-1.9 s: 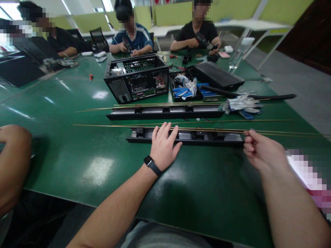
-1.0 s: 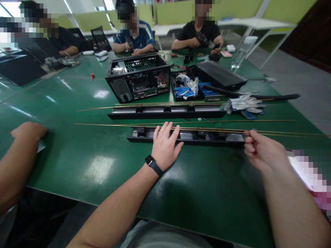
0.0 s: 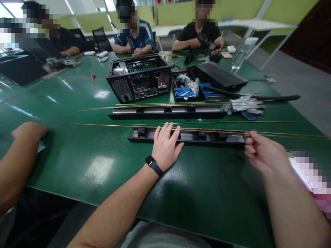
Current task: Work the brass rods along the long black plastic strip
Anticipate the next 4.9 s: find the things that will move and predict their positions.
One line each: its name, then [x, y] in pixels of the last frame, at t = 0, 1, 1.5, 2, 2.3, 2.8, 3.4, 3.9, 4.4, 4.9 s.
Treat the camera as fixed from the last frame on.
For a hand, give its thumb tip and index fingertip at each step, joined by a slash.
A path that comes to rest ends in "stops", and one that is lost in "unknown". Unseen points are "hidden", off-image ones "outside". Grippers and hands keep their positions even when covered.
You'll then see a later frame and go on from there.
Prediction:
right hand: [246, 133]/[248, 134] [244, 130]/[249, 134] [247, 133]/[249, 134] [249, 132]/[251, 134] [249, 132]/[250, 134] [246, 133]/[249, 135] [249, 133]/[252, 135] [241, 127]/[247, 134] [247, 132]/[250, 135] [247, 131]/[249, 134]

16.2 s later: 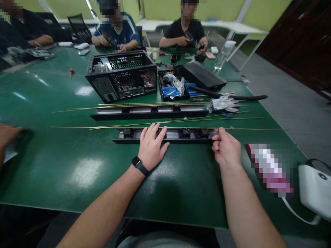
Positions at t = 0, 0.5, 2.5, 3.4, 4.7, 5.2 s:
thin brass rod: [170, 127] [170, 127] hidden [174, 130] [161, 130] [156, 129]

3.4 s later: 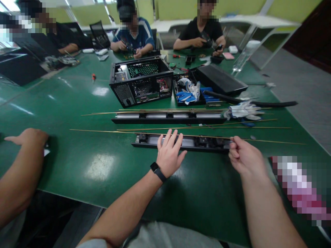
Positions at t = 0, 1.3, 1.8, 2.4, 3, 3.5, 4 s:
thin brass rod: [188, 136] [175, 135] [170, 134] [169, 134] [168, 134] [168, 134] hidden
left hand: [182, 149]/[182, 135] [182, 150]/[183, 135] [182, 150]/[183, 135] [178, 142]/[172, 128] [170, 136]/[162, 126] [175, 139]/[168, 128] [177, 141]/[174, 131]

